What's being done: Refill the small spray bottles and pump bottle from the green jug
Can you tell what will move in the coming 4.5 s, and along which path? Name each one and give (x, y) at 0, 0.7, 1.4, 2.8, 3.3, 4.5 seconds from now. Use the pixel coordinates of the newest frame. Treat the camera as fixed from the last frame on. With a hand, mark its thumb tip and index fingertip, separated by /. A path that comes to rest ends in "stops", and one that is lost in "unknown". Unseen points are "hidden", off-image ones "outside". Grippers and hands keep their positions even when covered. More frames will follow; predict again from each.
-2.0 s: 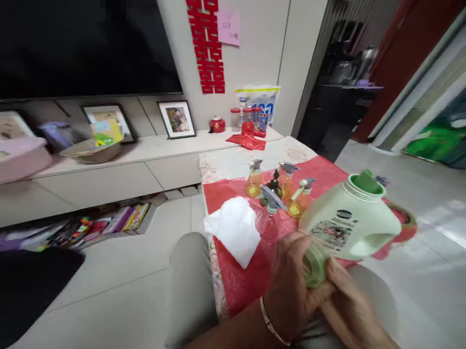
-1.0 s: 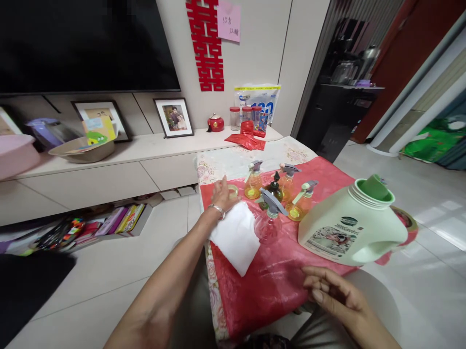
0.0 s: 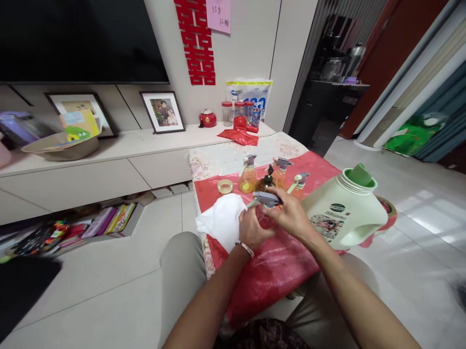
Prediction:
clear pink spray bottle: (264, 219) (264, 219) (265, 218) (270, 227) (260, 265) (256, 259)
grey and green spray head with tube: (267, 200) (266, 202) (270, 202) (307, 168) (271, 210) (265, 218)
left hand: (276, 226)/(262, 204) (276, 227)/(265, 208) (274, 227)/(261, 205) (281, 244)/(264, 213) (274, 289)/(256, 242) (273, 281)/(255, 239)
right hand: (265, 207)/(263, 190) (263, 209)/(267, 177) (265, 207)/(263, 180) (286, 176)/(306, 151) (261, 207)/(273, 203) (267, 214)/(268, 221)

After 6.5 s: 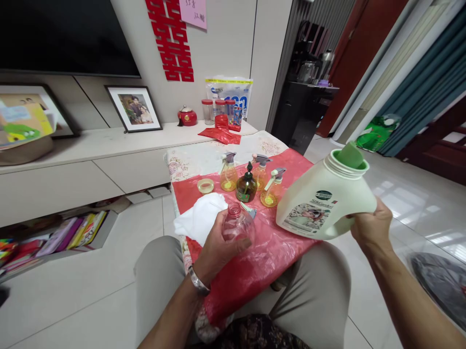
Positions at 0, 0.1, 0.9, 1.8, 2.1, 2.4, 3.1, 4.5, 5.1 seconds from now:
large green jug: hidden (335, 195) (336, 219) (329, 221) (329, 219) (324, 215) (308, 212) (299, 208) (299, 209)
clear pink spray bottle: (237, 225) (237, 226) (248, 229) (249, 237) (244, 236) (232, 230) (237, 232) stops
left hand: (252, 237)/(239, 212) (253, 238)/(238, 214) (262, 245)/(242, 213) (265, 253)/(246, 217) (258, 249)/(239, 216) (245, 241)/(228, 214) (248, 246)/(231, 217) stops

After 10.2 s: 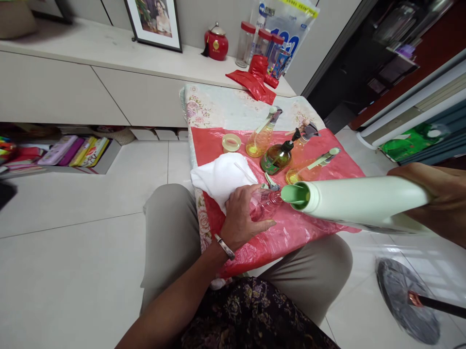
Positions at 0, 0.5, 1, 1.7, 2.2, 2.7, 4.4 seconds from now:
large green jug: hidden hidden (358, 202) (412, 185) (379, 193) hidden (375, 195)
clear pink spray bottle: (264, 204) (264, 204) (264, 204) (261, 205) (258, 205) (260, 204) (257, 190)
left hand: (271, 220)/(261, 187) (271, 220)/(262, 187) (271, 220)/(261, 186) (266, 220)/(258, 186) (270, 219)/(257, 186) (272, 225)/(257, 186) (271, 207)/(252, 175)

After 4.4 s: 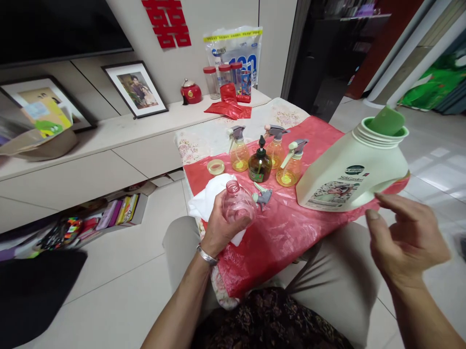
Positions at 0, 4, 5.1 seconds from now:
clear pink spray bottle: (237, 204) (253, 217) (254, 217)
left hand: (251, 216)/(233, 191) (265, 231)/(247, 199) (264, 231)/(246, 199)

